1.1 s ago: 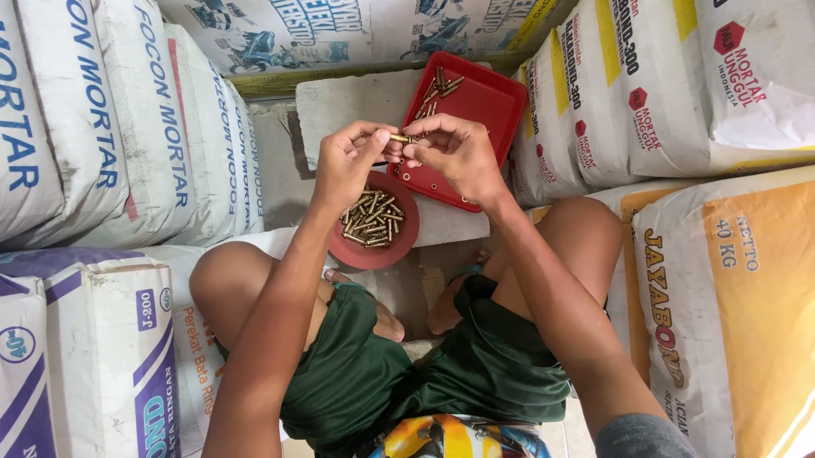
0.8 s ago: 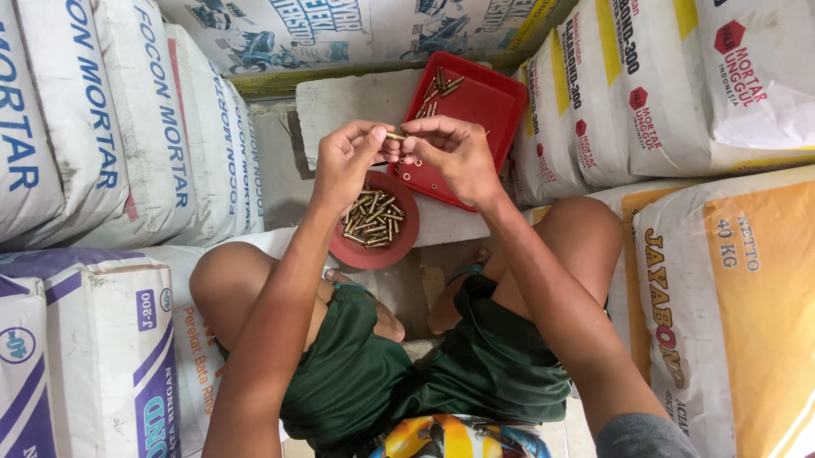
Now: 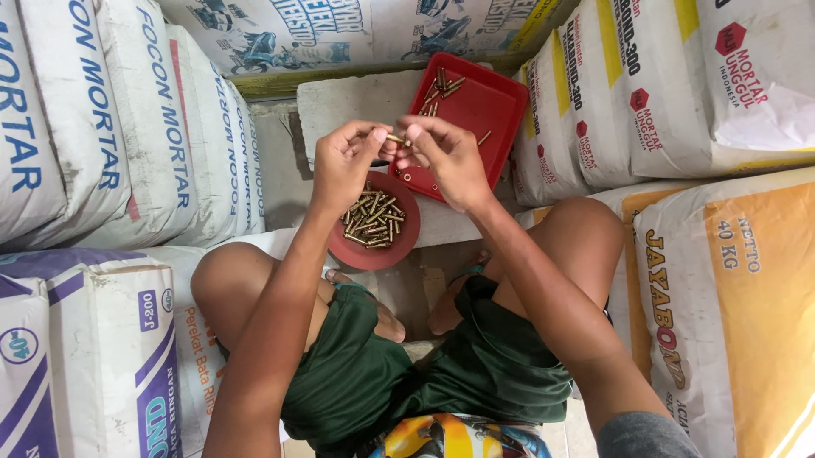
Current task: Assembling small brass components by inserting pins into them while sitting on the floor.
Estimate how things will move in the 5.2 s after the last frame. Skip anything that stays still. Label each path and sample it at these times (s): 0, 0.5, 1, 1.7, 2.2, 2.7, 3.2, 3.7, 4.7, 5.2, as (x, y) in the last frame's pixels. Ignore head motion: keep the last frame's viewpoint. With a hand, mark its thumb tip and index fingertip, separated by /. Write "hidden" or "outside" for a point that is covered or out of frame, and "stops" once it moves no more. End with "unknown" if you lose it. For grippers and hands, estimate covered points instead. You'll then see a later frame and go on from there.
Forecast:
brass sleeve anchor bolt: (396, 139) (395, 137) (413, 158) (407, 154) (410, 160) (409, 160) (413, 155) (403, 148) (403, 143) (398, 136)
left hand: (381, 131)/(389, 129) (386, 136)/(391, 131) (412, 155)/(414, 150) (398, 142)/(403, 143) (408, 150)/(408, 151) (409, 148)/(402, 152) (410, 158)/(411, 150) (398, 139)/(396, 139) (398, 136)/(394, 138) (387, 132)/(384, 137)
right hand: (411, 130)/(402, 120) (407, 139)/(400, 126) (432, 118)/(392, 135) (414, 127)/(394, 136) (411, 132)/(401, 154) (408, 135)/(398, 153) (414, 139)/(403, 148) (420, 136)/(400, 134) (422, 138)/(402, 128) (404, 150)/(406, 123)

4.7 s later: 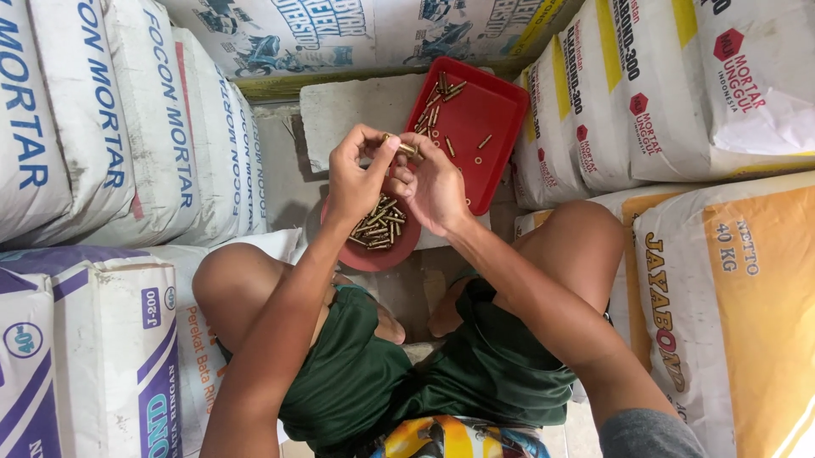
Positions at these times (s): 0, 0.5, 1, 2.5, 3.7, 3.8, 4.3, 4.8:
brass sleeve anchor bolt: (404, 148) (399, 140) (393, 139) (392, 135) (378, 138) stops
right hand: (422, 142)/(402, 133) (404, 154)/(406, 128) (409, 149)/(401, 145) (408, 147)/(414, 131) (407, 151)/(406, 141) (407, 156)/(407, 140) (412, 146)/(410, 149) (405, 157)/(408, 138)

